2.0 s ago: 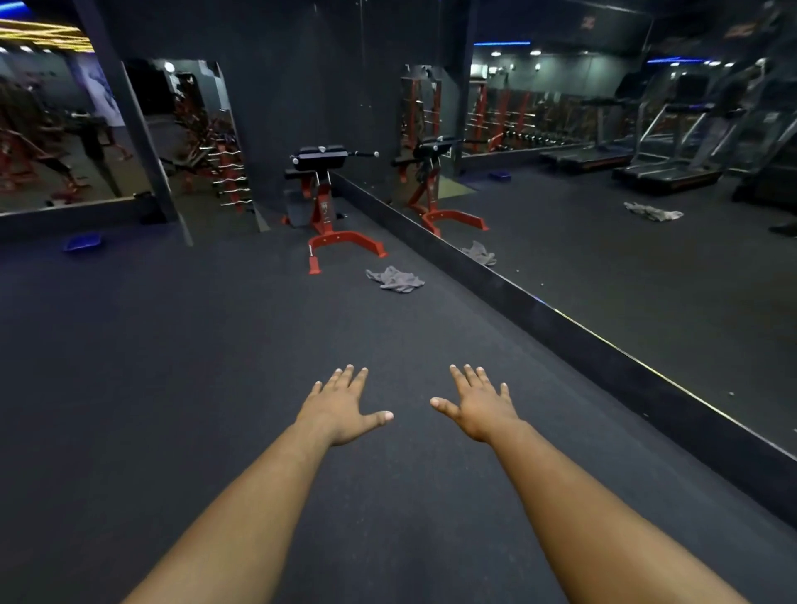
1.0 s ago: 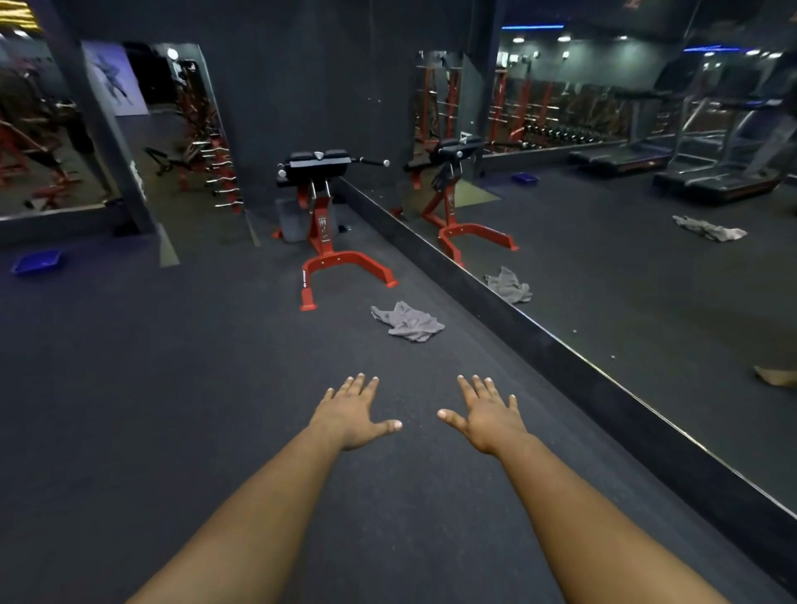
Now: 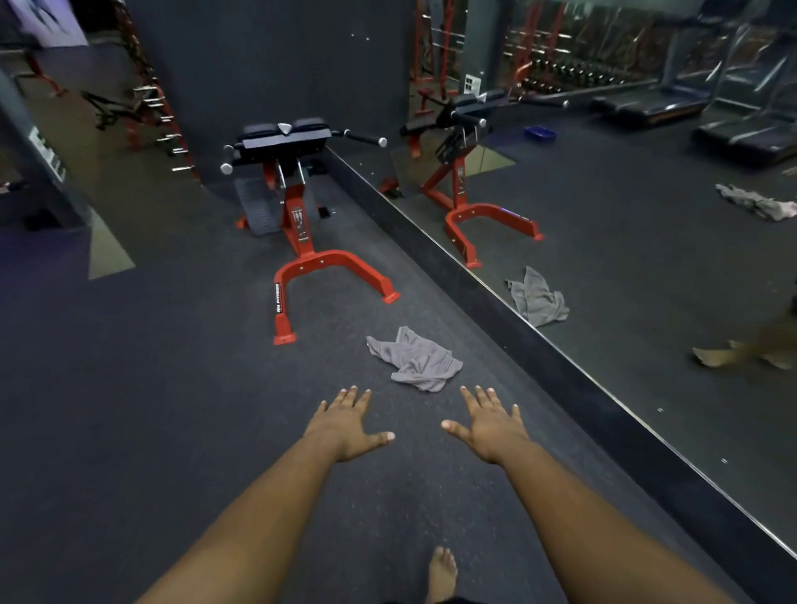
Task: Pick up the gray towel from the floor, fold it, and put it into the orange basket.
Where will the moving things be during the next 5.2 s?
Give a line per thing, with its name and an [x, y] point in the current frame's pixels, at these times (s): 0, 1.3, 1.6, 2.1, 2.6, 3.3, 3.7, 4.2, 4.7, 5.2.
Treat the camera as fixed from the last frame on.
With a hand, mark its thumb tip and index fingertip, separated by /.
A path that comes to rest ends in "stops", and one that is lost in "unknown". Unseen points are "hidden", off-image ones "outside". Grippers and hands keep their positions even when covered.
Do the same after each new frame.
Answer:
gray towel: [417, 360] [417, 360] [414, 356] [412, 352] [429, 302] [445, 295] [449, 395] outside outside hidden
left hand: [394, 431]/[366, 383] [404, 336]/[393, 330] [403, 364]/[393, 357] [406, 361]/[398, 355] [426, 299]/[421, 292] [443, 286]/[476, 280] [451, 378]/[510, 381] outside unknown
right hand: [443, 419]/[466, 384] [429, 340]/[432, 342] [433, 366]/[432, 367] [430, 366]/[433, 370] [450, 310]/[452, 316] [473, 309]/[466, 314] [466, 434]/[466, 449] outside unknown

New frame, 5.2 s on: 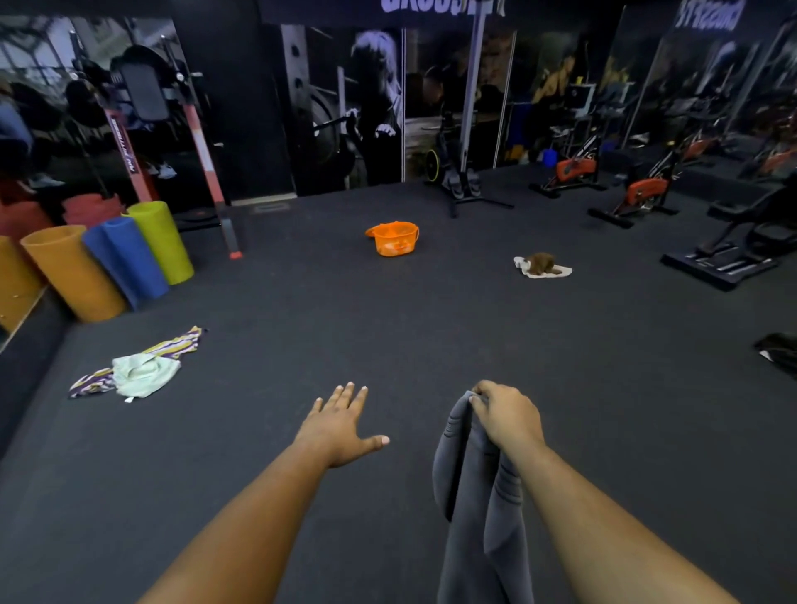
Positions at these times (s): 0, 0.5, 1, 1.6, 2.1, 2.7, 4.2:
gray towel: [481, 504] [441, 348] [436, 257] [448, 196] [439, 171] [432, 152] [416, 131]
left hand: [387, 434]/[362, 380] [401, 320]/[382, 294] [407, 251]/[393, 234] [416, 206]/[403, 195] [409, 182]/[398, 173] [412, 166]/[400, 161] [406, 143]/[403, 143]
right hand: [474, 393]/[476, 397] [451, 287]/[451, 292] [445, 226]/[444, 231] [441, 182]/[440, 186] [437, 160]/[437, 163] [426, 147]/[425, 149] [414, 132]/[414, 132]

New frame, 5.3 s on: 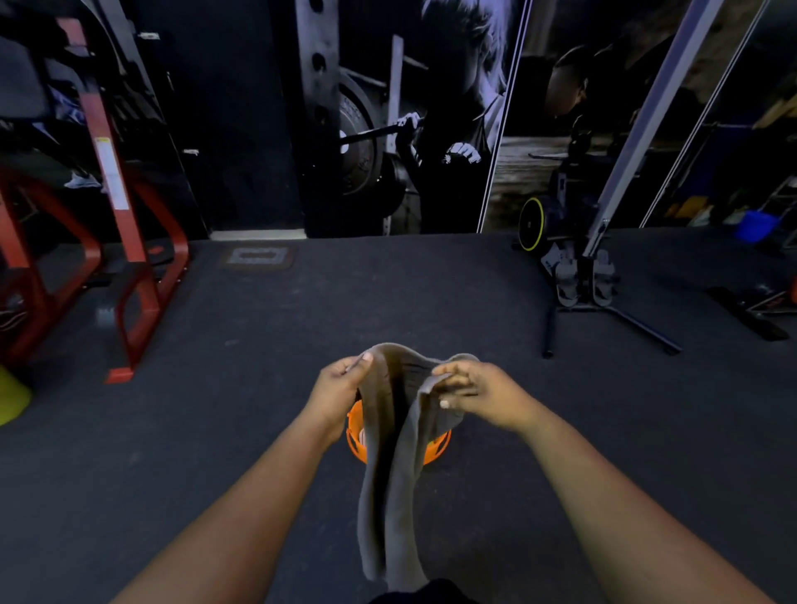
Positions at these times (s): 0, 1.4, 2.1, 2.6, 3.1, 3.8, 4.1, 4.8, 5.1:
gray towel: [401, 442] [400, 439] [412, 388] [434, 414] [390, 420] [412, 391] [410, 420] [408, 391] [396, 395]
left hand: [370, 360]/[380, 371] [350, 347]/[356, 343] [372, 308]/[371, 293] [411, 393]/[411, 372] [382, 326]/[380, 322] [345, 309]/[355, 316] [352, 330]/[350, 342] [345, 343]/[346, 322] [344, 310]/[342, 314]
right hand: [449, 396]/[434, 377] [461, 368]/[470, 357] [475, 319]/[493, 295] [456, 310]/[451, 306] [443, 364]/[436, 348] [453, 347]/[445, 347] [468, 331]/[464, 335] [469, 348]/[473, 324] [474, 321]/[482, 322]

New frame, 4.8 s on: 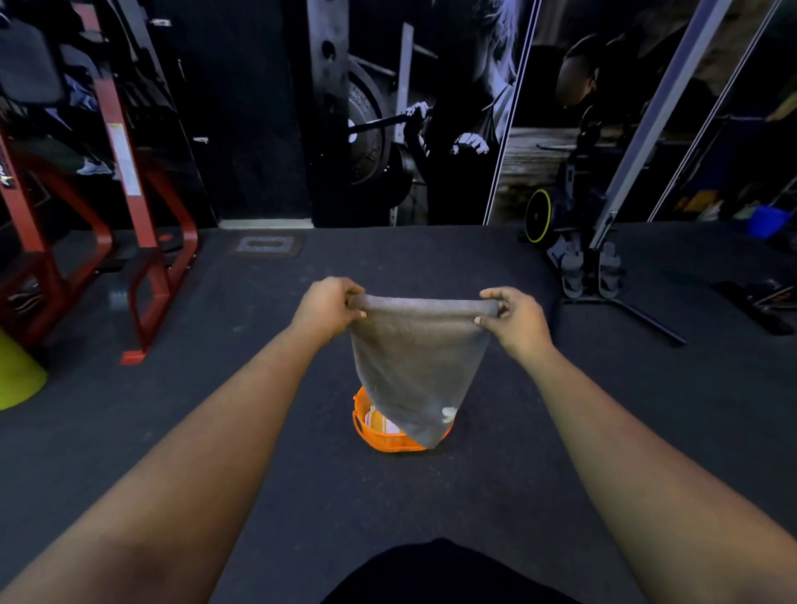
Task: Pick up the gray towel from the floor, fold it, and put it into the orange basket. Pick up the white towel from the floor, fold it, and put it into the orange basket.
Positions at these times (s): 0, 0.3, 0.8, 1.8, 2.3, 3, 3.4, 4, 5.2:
gray towel: [418, 361] [407, 363] [394, 350] [393, 375] [411, 353] [400, 416] [401, 419] [400, 396] hidden
left hand: [359, 313]/[360, 293] [359, 280]/[358, 284] [359, 329]/[360, 333] [363, 356]/[365, 333] [381, 355]/[386, 350] [383, 429]/[382, 432] [397, 425]/[387, 412] [398, 408]/[381, 405] [222, 466]/[143, 500]
right hand: [477, 320]/[482, 298] [484, 292]/[491, 293] [441, 323]/[435, 324] [430, 359]/[431, 336] [438, 352]/[431, 348] [421, 432]/[420, 437] [407, 421]/[410, 410] [411, 410]/[418, 401] [224, 431]/[197, 406]

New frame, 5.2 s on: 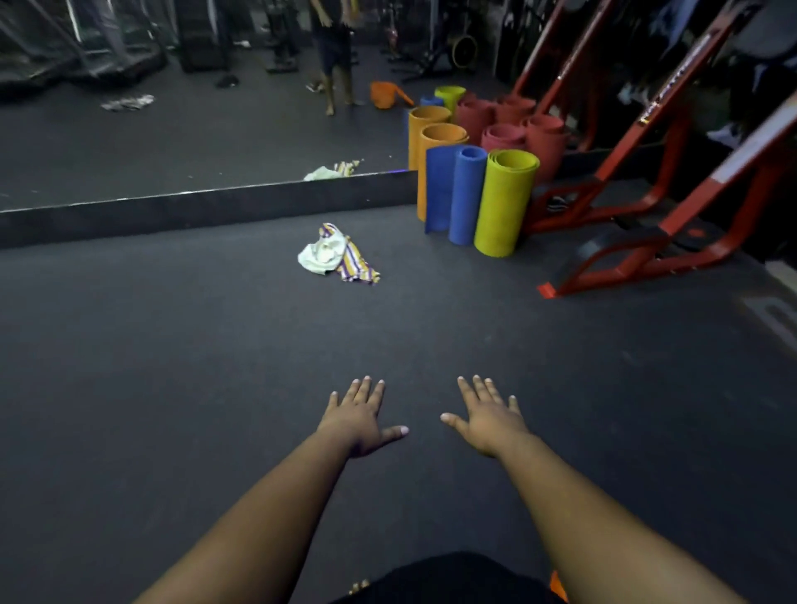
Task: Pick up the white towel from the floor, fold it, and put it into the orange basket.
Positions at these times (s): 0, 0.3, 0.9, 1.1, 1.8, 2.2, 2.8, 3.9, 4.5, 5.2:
white towel: [321, 254] [321, 254] [321, 254] [321, 254] [321, 254] [321, 254] [321, 254] [307, 162] [290, 161] [237, 244]
left hand: [401, 421]/[372, 371] [315, 354]/[290, 316] [283, 231]/[259, 215] [275, 208]/[254, 193] [255, 162]/[246, 158] [283, 171]/[275, 174] [308, 242]/[304, 240] [291, 161]/[300, 159] [296, 162]/[323, 159] [276, 227]/[312, 230]
right hand: [435, 406]/[458, 369] [350, 340]/[374, 307] [307, 222]/[324, 203] [297, 199]/[312, 183] [277, 161]/[292, 154] [302, 177]/[314, 176] [330, 244]/[338, 245] [313, 159]/[314, 162] [301, 162]/[302, 162] [256, 244]/[258, 247]

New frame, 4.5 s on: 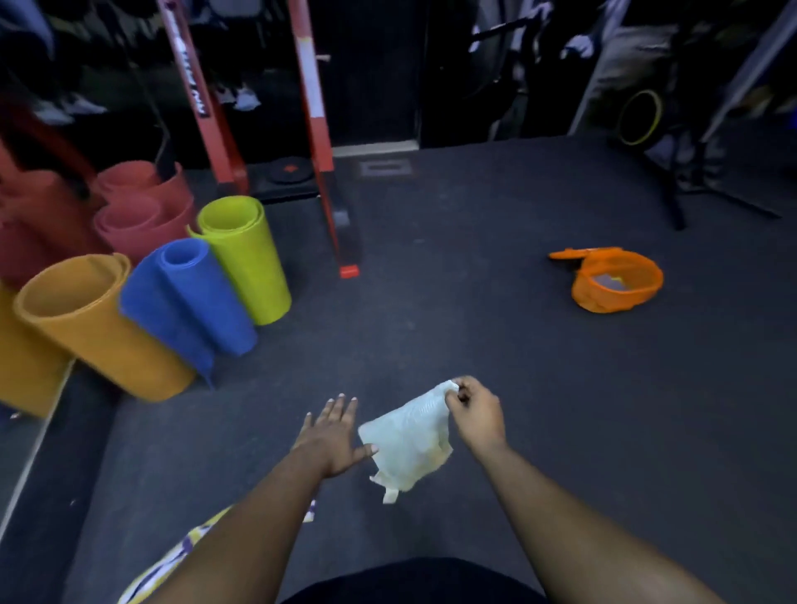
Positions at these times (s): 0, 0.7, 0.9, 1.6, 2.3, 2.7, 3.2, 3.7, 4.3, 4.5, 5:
white towel: [410, 440] [707, 449] [735, 418] outside outside outside outside outside outside outside outside
left hand: [379, 443]/[353, 394] [643, 395]/[620, 345] [693, 368]/[674, 323] [770, 271]/[750, 239] [786, 205]/[760, 183] outside outside [775, 122]/[771, 131] [781, 136]/[781, 136] outside outside
right hand: [450, 394]/[447, 394] [735, 382]/[729, 384] [794, 360]/[787, 362] outside outside outside outside outside outside outside outside

